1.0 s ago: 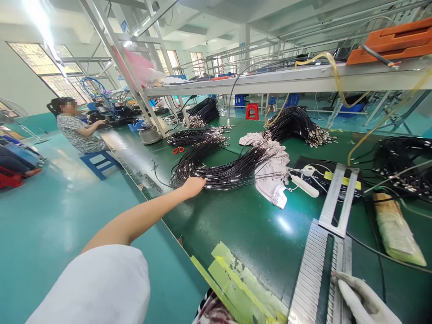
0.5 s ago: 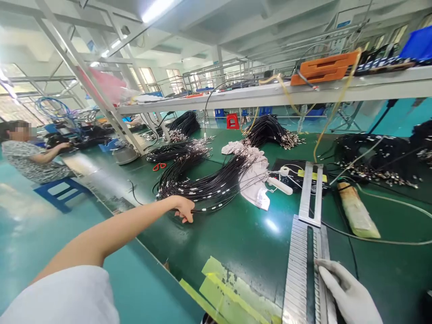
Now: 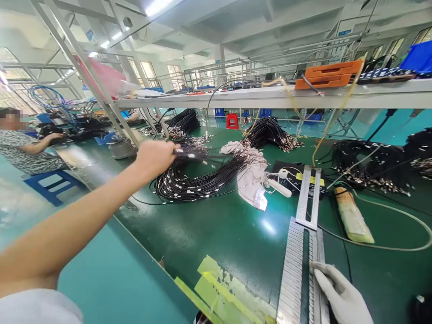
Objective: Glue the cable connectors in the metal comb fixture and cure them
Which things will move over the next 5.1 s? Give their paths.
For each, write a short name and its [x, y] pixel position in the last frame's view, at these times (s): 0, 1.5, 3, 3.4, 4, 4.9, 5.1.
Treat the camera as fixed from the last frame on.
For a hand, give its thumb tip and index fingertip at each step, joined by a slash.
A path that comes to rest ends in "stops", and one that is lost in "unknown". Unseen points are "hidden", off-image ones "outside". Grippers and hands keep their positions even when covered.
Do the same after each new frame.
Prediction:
small bunch of black cables with metal connectors: [172, 155] [151, 265] [157, 280] [159, 274] [164, 250] [206, 212] [210, 210]
left hand: [179, 150]/[173, 154] [167, 214]/[156, 222] [112, 215]/[118, 223] [192, 202]/[190, 201] unknown
right hand: [316, 271]/[311, 266] [265, 209]/[257, 216] unknown

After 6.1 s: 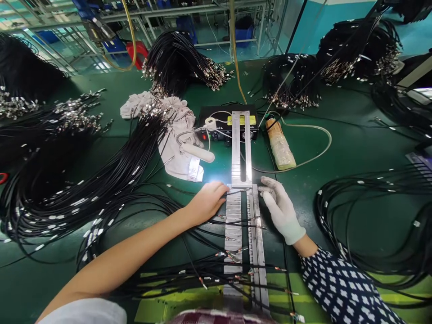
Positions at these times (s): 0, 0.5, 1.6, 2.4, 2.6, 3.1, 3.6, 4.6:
small bunch of black cables with metal connectors: [100, 229] [103, 224] [90, 240] [101, 229] [101, 229] [105, 226] [90, 243] [95, 244]
left hand: [222, 197]/[227, 195] [221, 196]/[229, 198] [213, 207]/[224, 202] [229, 202]/[234, 203] [226, 202]/[231, 204] [225, 204]/[232, 204] [213, 208]/[223, 202] [227, 208]/[227, 211]
right hand: [266, 192]/[263, 181] [263, 193]/[261, 182] [261, 199]/[258, 189] [262, 201]/[260, 189] [261, 201]/[259, 189] [261, 201]/[258, 190] [260, 209]/[252, 202] [276, 201]/[265, 198]

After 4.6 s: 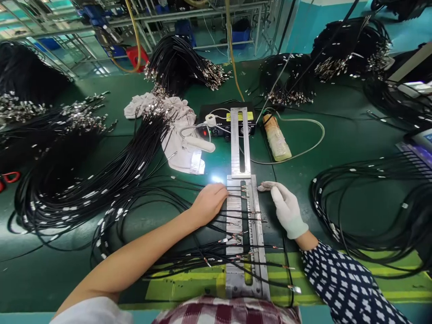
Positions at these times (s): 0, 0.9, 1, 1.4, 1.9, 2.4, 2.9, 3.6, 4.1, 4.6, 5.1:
small bunch of black cables with metal connectors: [111, 223] [120, 214] [121, 212] [117, 219] [113, 221] [116, 218] [120, 215] [121, 214] [121, 214] [114, 223] [111, 224]
left hand: [229, 195]/[229, 199] [226, 195]/[233, 197] [222, 196]/[233, 196] [226, 204]/[234, 199] [233, 205]/[231, 205] [226, 198]/[231, 199] [226, 198]/[232, 198] [224, 199]/[232, 198] [222, 199]/[232, 198] [229, 217]/[234, 210] [226, 210]/[228, 211]
right hand: [273, 187]/[263, 186] [268, 188]/[260, 186] [267, 188]/[260, 186] [267, 187]/[259, 185] [267, 187]/[260, 185] [267, 188]/[259, 186] stops

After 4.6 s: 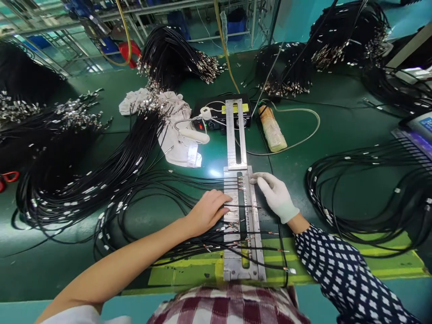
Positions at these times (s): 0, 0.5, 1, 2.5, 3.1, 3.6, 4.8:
left hand: [226, 207]/[230, 200] [222, 200]/[225, 201] [218, 192]/[220, 192] [233, 194]/[243, 191] [212, 209]/[214, 210] [224, 195]/[227, 198] [216, 218]/[217, 215]

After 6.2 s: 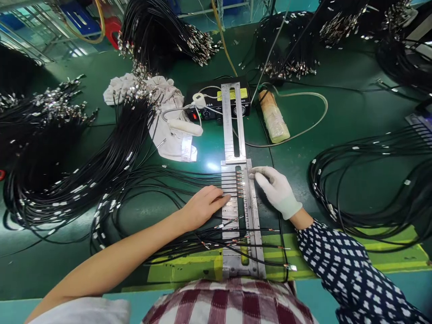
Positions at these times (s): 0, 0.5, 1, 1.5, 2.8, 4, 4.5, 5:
small bunch of black cables with metal connectors: [107, 209] [103, 214] [104, 211] [106, 209] [100, 216] [106, 211] [101, 218] [95, 224]
left hand: [220, 202]/[230, 198] [215, 215]/[223, 210] [219, 204]/[229, 203] [221, 204]/[229, 202] [220, 210]/[222, 209] [216, 210]/[228, 207] [206, 232]/[206, 232] [201, 227]/[205, 227]
right hand: [257, 173]/[250, 173] [257, 175]/[251, 173] [257, 174]/[250, 174] [257, 174]/[250, 174] [262, 192]/[257, 196] [260, 189]/[255, 192] stops

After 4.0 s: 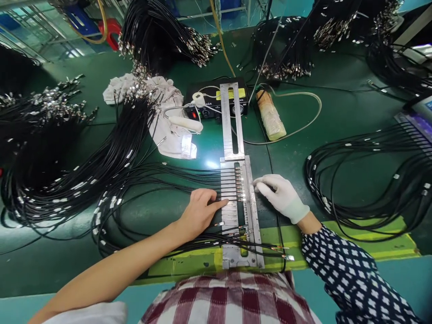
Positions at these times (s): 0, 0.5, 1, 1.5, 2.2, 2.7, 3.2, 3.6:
small bunch of black cables with metal connectors: [108, 205] [102, 213] [98, 218] [103, 214] [104, 207] [104, 207] [104, 207] [96, 209]
left hand: [216, 204]/[227, 201] [206, 225]/[206, 226] [202, 218]/[205, 218] [190, 240]/[188, 240] [66, 231]/[59, 209] [67, 194]/[51, 183] [106, 233]/[123, 231] [82, 226]/[103, 218]

